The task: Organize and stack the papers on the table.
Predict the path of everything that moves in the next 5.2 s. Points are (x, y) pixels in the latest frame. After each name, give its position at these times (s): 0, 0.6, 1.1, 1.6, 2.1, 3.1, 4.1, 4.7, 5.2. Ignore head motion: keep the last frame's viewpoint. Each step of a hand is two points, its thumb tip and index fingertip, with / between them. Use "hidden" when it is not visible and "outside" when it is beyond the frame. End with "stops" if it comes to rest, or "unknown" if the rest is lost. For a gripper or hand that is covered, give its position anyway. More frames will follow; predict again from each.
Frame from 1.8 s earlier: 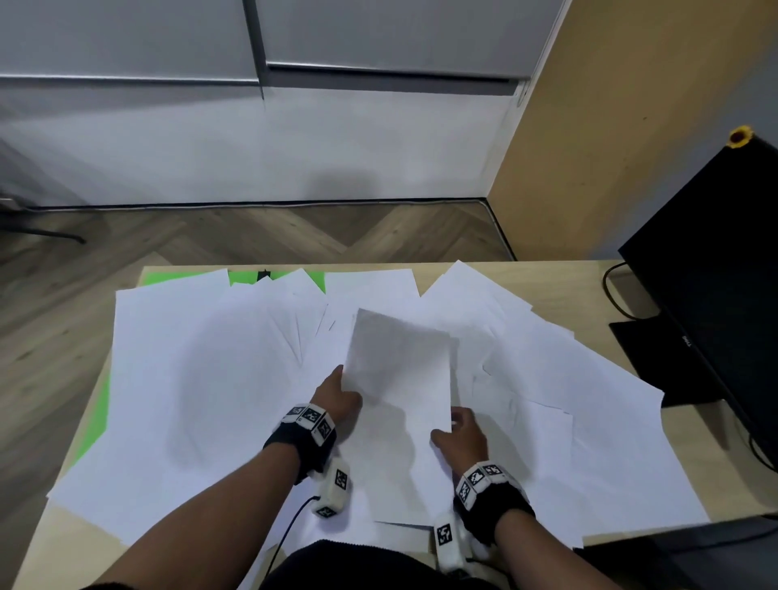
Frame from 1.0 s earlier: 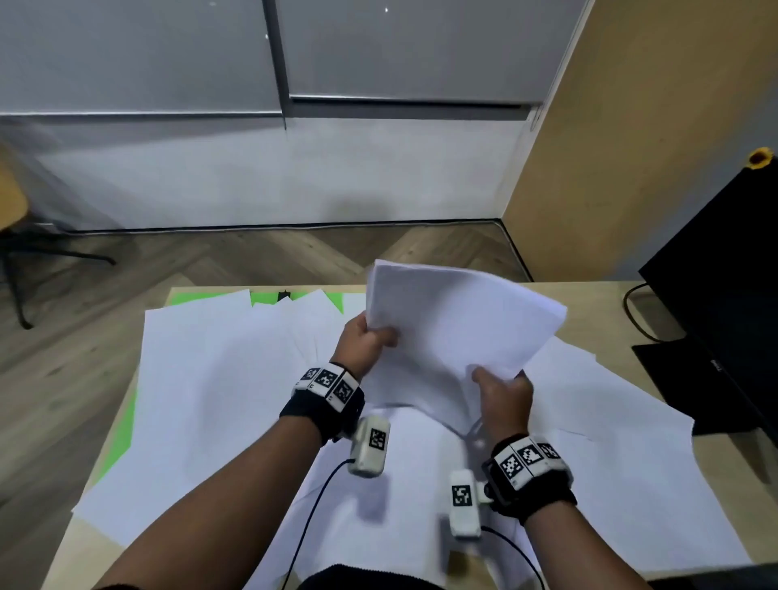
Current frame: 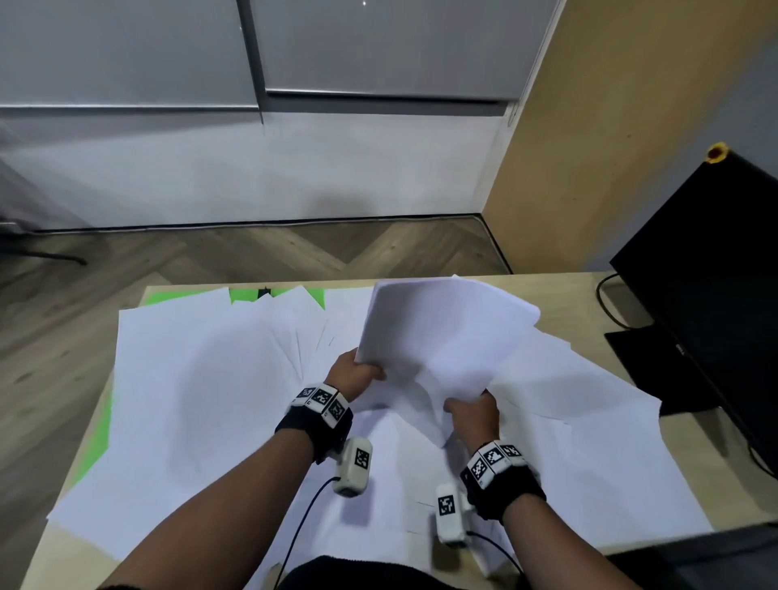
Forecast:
stack of white papers: (440, 350) (428, 352) (432, 422) (440, 432) (443, 430) (402, 438) (408, 439) (442, 440) (473, 441)
white paper sheet: hidden hidden hidden hidden hidden hidden hidden (352, 420) (384, 395)
left hand: (386, 377)/(385, 366) (376, 395)/(376, 381) (339, 417)/(310, 400) (336, 415)/(301, 402) (331, 407)/(311, 396) (329, 392)/(341, 396) (341, 396)/(349, 379) (345, 427)/(308, 401) (363, 390)/(358, 377)
right hand: (449, 405)/(454, 392) (452, 412)/(455, 398) (464, 442)/(461, 434) (467, 450)/(472, 453) (467, 455)/(472, 440) (442, 422)/(453, 393) (442, 428)/(438, 416) (473, 446)/(476, 436) (506, 456)/(508, 441)

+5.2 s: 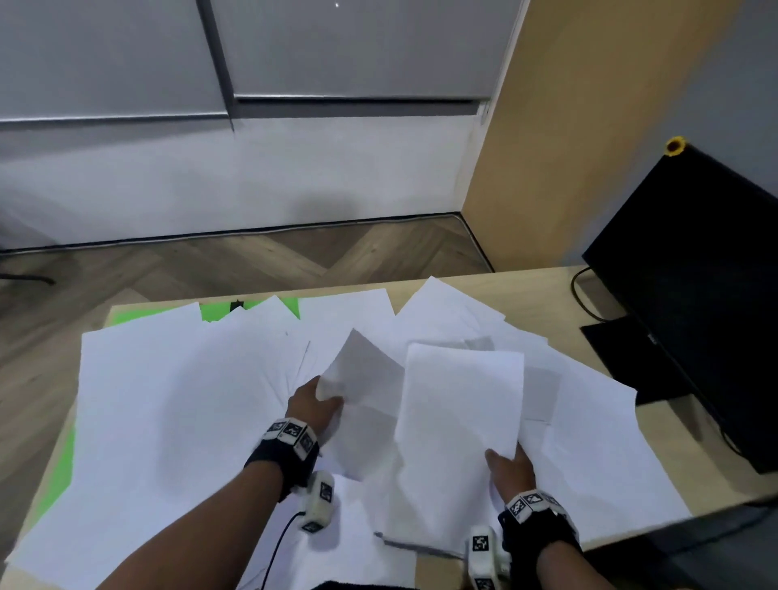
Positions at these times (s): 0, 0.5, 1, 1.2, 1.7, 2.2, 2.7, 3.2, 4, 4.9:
stack of white papers: (455, 444) (533, 450) (541, 474) (542, 473) (540, 473) (550, 462) (534, 466) (608, 409) (598, 378) (546, 409)
white paper sheet: (362, 404) (458, 357) (492, 393) (488, 399) (493, 400) (499, 399) hidden hidden hidden hidden
left hand: (339, 400)/(335, 387) (433, 356)/(431, 352) (494, 424)/(474, 418) (472, 369)/(447, 346) (486, 414)/(471, 396) (477, 405)/(479, 386) (509, 420)/(488, 404) (535, 387)/(536, 379) (544, 367)/(543, 355) (504, 418)/(501, 415)
right hand: (487, 457)/(490, 442) (565, 470)/(572, 465) (579, 494)/(586, 496) (578, 494)/(582, 489) (572, 488)/(595, 496) (579, 497)/(596, 500) (562, 497)/(569, 466) (597, 455)/(601, 452) (619, 410)/(638, 399) (572, 441)/(573, 435)

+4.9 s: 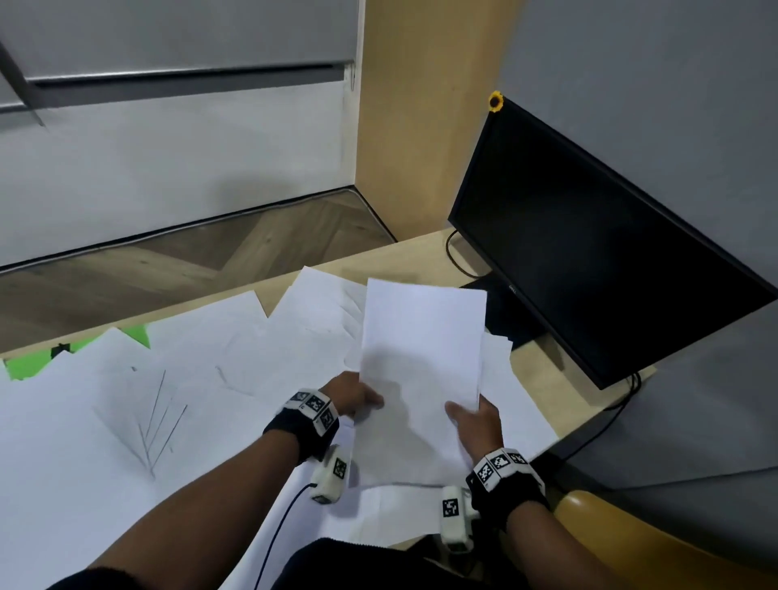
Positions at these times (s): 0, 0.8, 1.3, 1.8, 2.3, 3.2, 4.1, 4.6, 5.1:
stack of white papers: (419, 383) (449, 442) (447, 444) (445, 442) (443, 441) (438, 441) (424, 446) stops
left hand: (380, 404)/(380, 400) (362, 439)/(336, 398) (338, 459)/(337, 403) (338, 459)/(341, 406) (337, 389)/(331, 385) (361, 387)/(347, 367) (352, 432)/(340, 402) (352, 436)/(348, 428) (326, 389)/(317, 390)
right hand: (446, 408)/(447, 402) (480, 466)/(490, 465) (477, 464)/(484, 463) (476, 463)/(484, 461) (476, 465)/(480, 459) (483, 432)/(495, 435) (456, 460)/(461, 456) (463, 461)/(467, 459) (468, 461)/(474, 458)

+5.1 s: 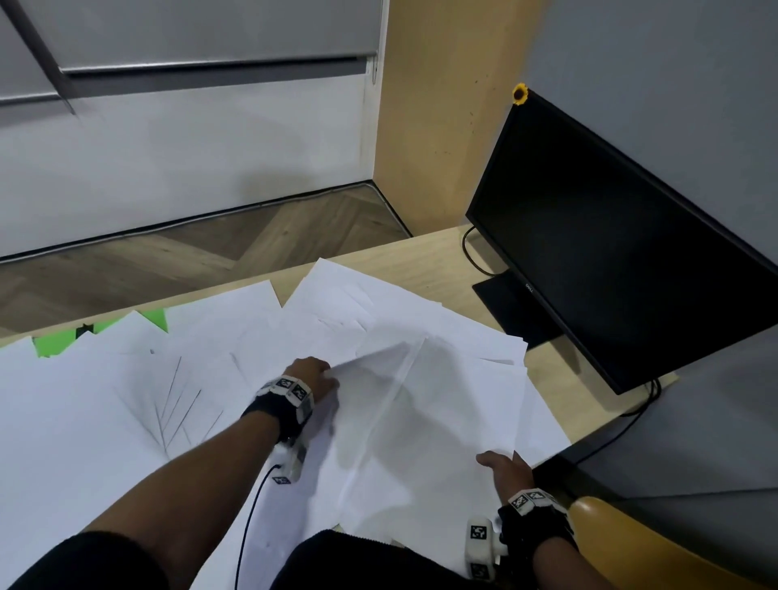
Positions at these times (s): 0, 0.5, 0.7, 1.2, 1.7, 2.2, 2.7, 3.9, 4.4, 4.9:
stack of white papers: (438, 444) (406, 438) (395, 438) (405, 430) (407, 422) (404, 419) (423, 395) (409, 333) (394, 327) (390, 334)
left hand: (337, 380)/(328, 380) (339, 389)/(330, 398) (358, 388)/(331, 382) (335, 384)/(337, 376) (350, 386)/(332, 371) (361, 389)/(349, 382) (374, 396)/(382, 374) (361, 341)/(363, 323) (343, 353)/(345, 340) (346, 336)/(343, 301)
right hand: (477, 459)/(483, 456) (443, 449)/(446, 441) (425, 450)/(431, 430) (442, 448)/(450, 433) (453, 426)/(472, 414) (447, 442)/(453, 423) (450, 434)/(457, 415) (438, 349)/(445, 341) (426, 351)/(429, 343) (424, 356)/(427, 348)

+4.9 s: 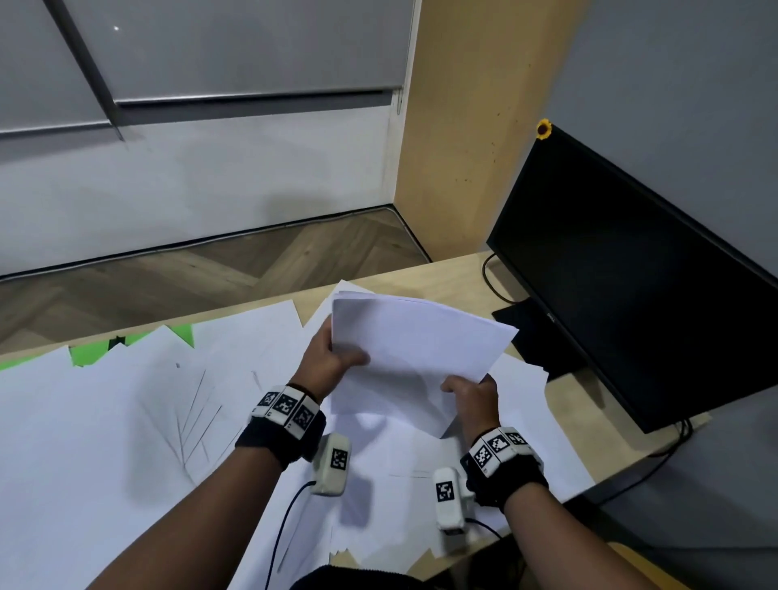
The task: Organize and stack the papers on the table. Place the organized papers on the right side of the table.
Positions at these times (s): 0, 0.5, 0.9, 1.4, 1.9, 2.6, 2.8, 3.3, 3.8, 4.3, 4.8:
stack of white papers: (411, 360) (406, 365) (411, 350) (410, 360) (410, 367) (404, 368) (395, 377) (353, 354) (420, 338) (481, 339) (492, 337)
left hand: (368, 361)/(366, 326) (346, 287)/(346, 301) (357, 272)/(359, 294) (336, 278)/(332, 306) (344, 287)/(337, 314) (321, 278)/(319, 308) (348, 306)/(340, 310) (322, 374)/(318, 364) (401, 349)/(390, 345) (470, 335)/(446, 333) (471, 352)/(453, 346)
right hand: (443, 384)/(447, 376) (442, 378)/(446, 365) (442, 360)/(444, 351) (440, 389)/(443, 382) (430, 398)/(443, 393) (430, 401)/(432, 396) (441, 394)/(443, 396) (412, 399)/(413, 394) (481, 388)/(476, 386) (522, 367)/(536, 373) (544, 375)/(544, 376)

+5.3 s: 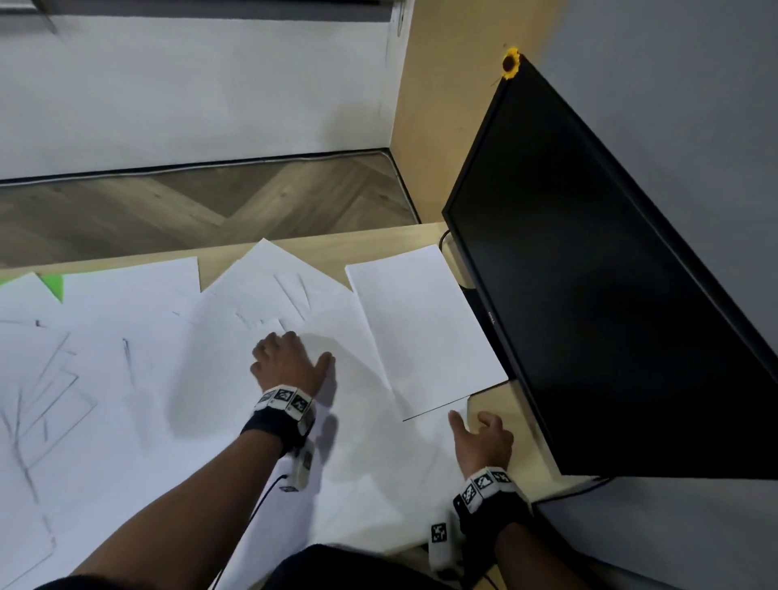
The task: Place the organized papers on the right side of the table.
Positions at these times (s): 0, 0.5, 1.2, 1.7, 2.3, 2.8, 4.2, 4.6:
loose bunch of white papers: (377, 438) (332, 451) (234, 491) (201, 481) (211, 461) (171, 486) (84, 423) (79, 423)
left hand: (331, 357)/(293, 344) (290, 405)/(269, 374) (174, 437)/(134, 412) (127, 466)/(76, 433) (101, 444)/(106, 423) (38, 508)/(39, 501) (30, 415)/(56, 389) outside/(19, 385)
right hand: (451, 414)/(475, 417) (394, 452)/(428, 451) (271, 535)/(284, 534) (317, 489)/(312, 531) (278, 480)/(327, 411) (241, 486)/(304, 422) (164, 434)/(177, 422) (182, 418)/(228, 392)

